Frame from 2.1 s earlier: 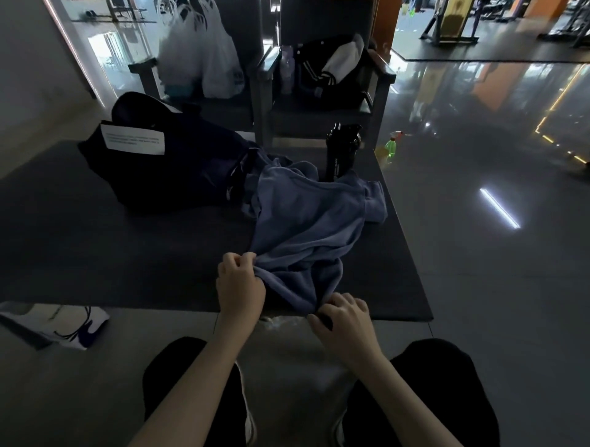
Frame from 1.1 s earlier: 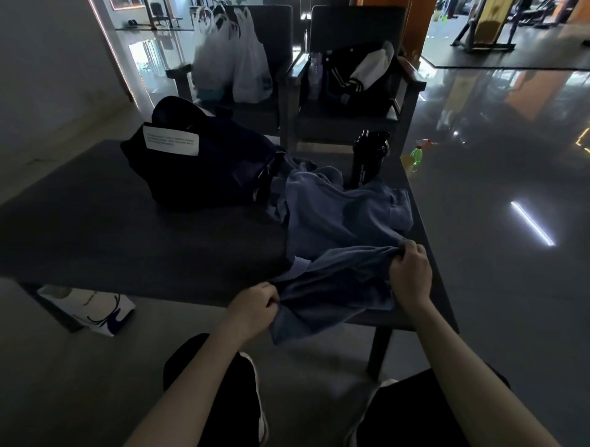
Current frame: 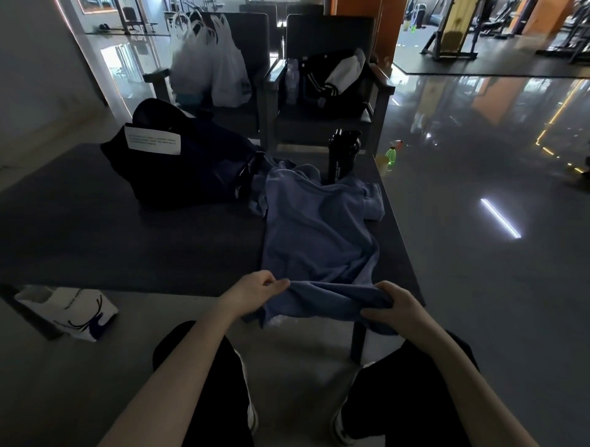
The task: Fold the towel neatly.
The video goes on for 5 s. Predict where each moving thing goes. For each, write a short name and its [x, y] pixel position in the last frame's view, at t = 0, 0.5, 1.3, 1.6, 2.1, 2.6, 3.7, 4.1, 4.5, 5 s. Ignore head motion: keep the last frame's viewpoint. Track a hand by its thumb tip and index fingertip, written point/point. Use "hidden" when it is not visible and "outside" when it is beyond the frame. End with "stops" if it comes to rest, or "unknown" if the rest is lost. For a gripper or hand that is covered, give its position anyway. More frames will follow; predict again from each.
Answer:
blue towel: [318, 251] [320, 270] [323, 298] [321, 300] [327, 286] [323, 259] [318, 240] [315, 238] [316, 243] [316, 246]
left hand: [288, 281]/[273, 293] [258, 330]/[268, 328] [256, 370]/[263, 373] [238, 348]/[237, 338] [242, 329]/[246, 292] [255, 272]/[252, 278] [262, 216]/[263, 229] [276, 238]/[268, 229] [266, 274]/[261, 256] [270, 265]/[267, 254]
right hand: [361, 314]/[367, 301] [404, 326]/[400, 319] [407, 383]/[398, 337] [402, 355]/[397, 357] [421, 318]/[419, 339] [407, 274]/[408, 297] [371, 235]/[374, 231] [347, 257]/[355, 241] [346, 278]/[354, 258] [352, 271]/[359, 257]

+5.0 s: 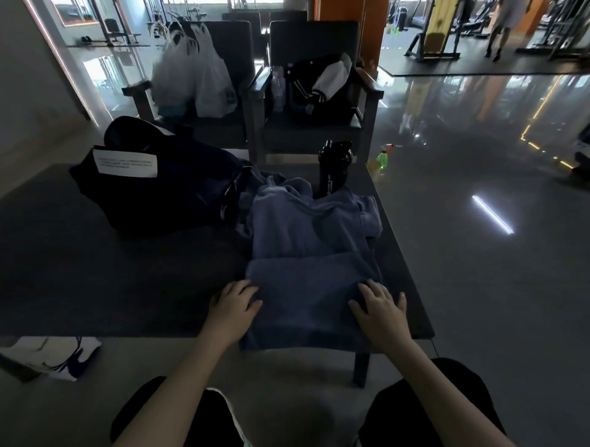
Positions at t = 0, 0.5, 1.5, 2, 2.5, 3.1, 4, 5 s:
blue towel: [311, 272] [315, 277] [314, 272] [320, 294] [319, 295] [318, 297] [317, 286] [318, 289]
left hand: [260, 296]/[257, 282] [268, 217]/[256, 211] [264, 195]/[265, 190] [249, 249]/[253, 248] [236, 256]/[245, 252] [245, 296]/[252, 298] [277, 285]/[267, 263] [244, 326]/[258, 312]
right hand: [351, 298]/[358, 281] [350, 224]/[354, 221] [357, 201]/[355, 199] [360, 261]/[375, 265] [380, 266]/[375, 263] [378, 297]/[380, 300] [347, 283]/[356, 259] [391, 328]/[373, 306]

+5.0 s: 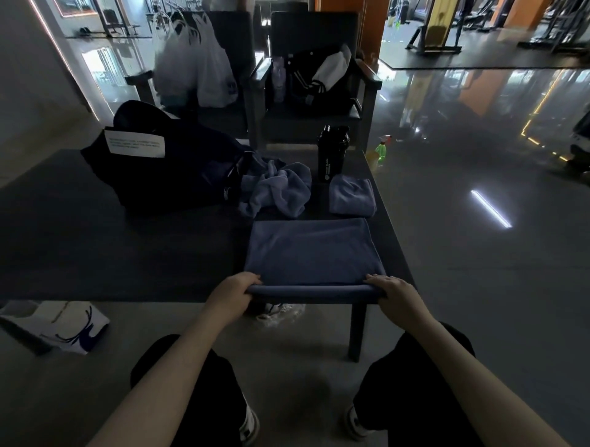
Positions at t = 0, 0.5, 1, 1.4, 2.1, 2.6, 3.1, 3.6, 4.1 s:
blue towel: [315, 260] [315, 258] [315, 261] [314, 252] [317, 252] [316, 255] [309, 266] [305, 259] [303, 259]
left hand: [246, 292]/[259, 281] [248, 274]/[255, 277] [249, 254]/[253, 259] [250, 222]/[250, 227] [261, 232]/[260, 226] [289, 251]/[285, 234] [280, 264]/[271, 245] [270, 262]/[262, 245] [251, 277]/[254, 265]
right hand: [381, 295]/[365, 276] [386, 298]/[375, 286] [382, 274]/[380, 276] [373, 232]/[370, 240] [376, 237]/[384, 238] [335, 254]/[343, 237] [334, 263]/[339, 243] [323, 264]/[326, 244] [290, 306]/[276, 276]

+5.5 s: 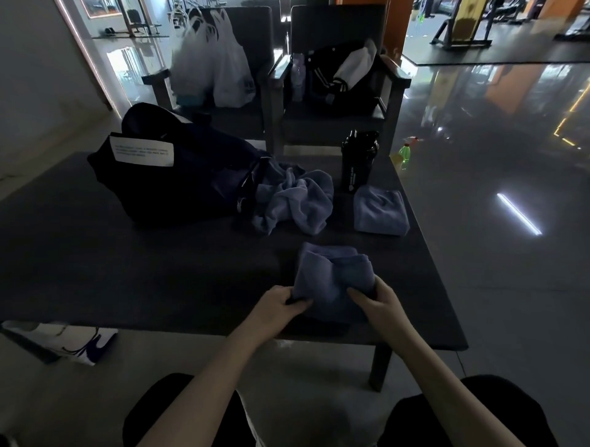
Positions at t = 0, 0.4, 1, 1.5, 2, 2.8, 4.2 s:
blue towel: [334, 281] [324, 270] [326, 269] [329, 271] [343, 277] [386, 193] [374, 192]
blue towel: [295, 200] [295, 200] [295, 200] [295, 200] [295, 200] [295, 200] [297, 240]
left hand: [309, 300]/[311, 303] [303, 274]/[300, 286] [313, 270]/[308, 246] [319, 274]/[312, 250] [319, 281]/[314, 256] [372, 205]/[369, 186] [296, 278]/[295, 274]
right hand: [348, 290]/[349, 278] [340, 261]/[344, 257] [339, 258]/[341, 234] [333, 270]/[337, 248] [349, 281]/[362, 261] [398, 199]/[401, 187] [339, 282]/[330, 249]

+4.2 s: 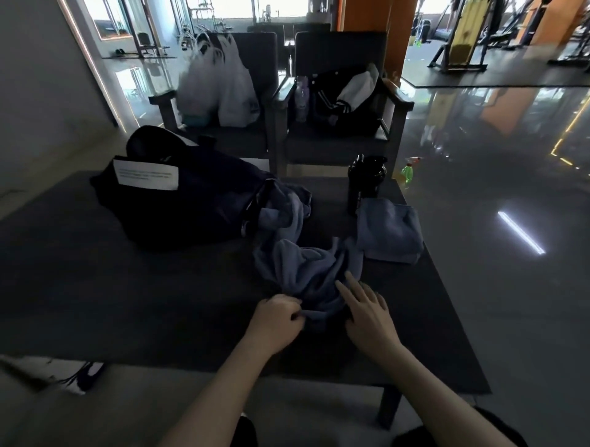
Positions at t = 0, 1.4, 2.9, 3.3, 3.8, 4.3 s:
blue towel: [302, 267] [316, 306] [318, 343] [324, 342] [322, 330] [321, 326]
left hand: [302, 310]/[301, 305] [276, 299]/[278, 287] [312, 268]/[314, 270] [323, 271]/[328, 270] [270, 258]/[267, 260] [278, 248]/[278, 238]
right hand: [348, 314]/[338, 279] [349, 312]/[354, 309] [330, 269]/[324, 271] [337, 261]/[332, 262] [371, 239]/[360, 227] [357, 229]/[355, 238]

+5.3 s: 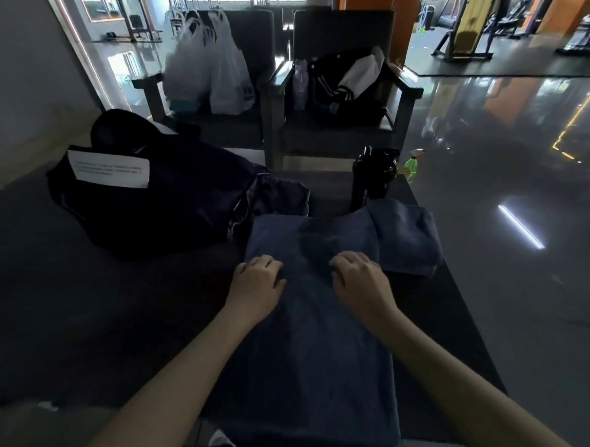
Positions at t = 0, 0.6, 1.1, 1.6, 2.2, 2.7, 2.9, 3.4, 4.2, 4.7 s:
blue towel: [313, 327] [307, 338] [304, 340] [308, 349] [302, 340] [305, 329] [307, 330] [306, 330] [307, 342] [310, 370]
left hand: [285, 274]/[281, 256] [274, 294]/[261, 269] [275, 339]/[264, 305] [280, 354]/[268, 338] [271, 322]/[257, 301] [271, 371]/[257, 331] [268, 339]/[257, 313] [272, 381]/[252, 342] [303, 414]/[293, 379] outside/[326, 397]
right hand: [334, 270]/[330, 264] [315, 298]/[321, 273] [330, 354]/[337, 319] [328, 360]/[334, 325] [327, 409]/[334, 366] [365, 331]/[360, 328] [349, 361]/[353, 354] outside/[349, 371] [381, 409]/[388, 440] [405, 439]/outside

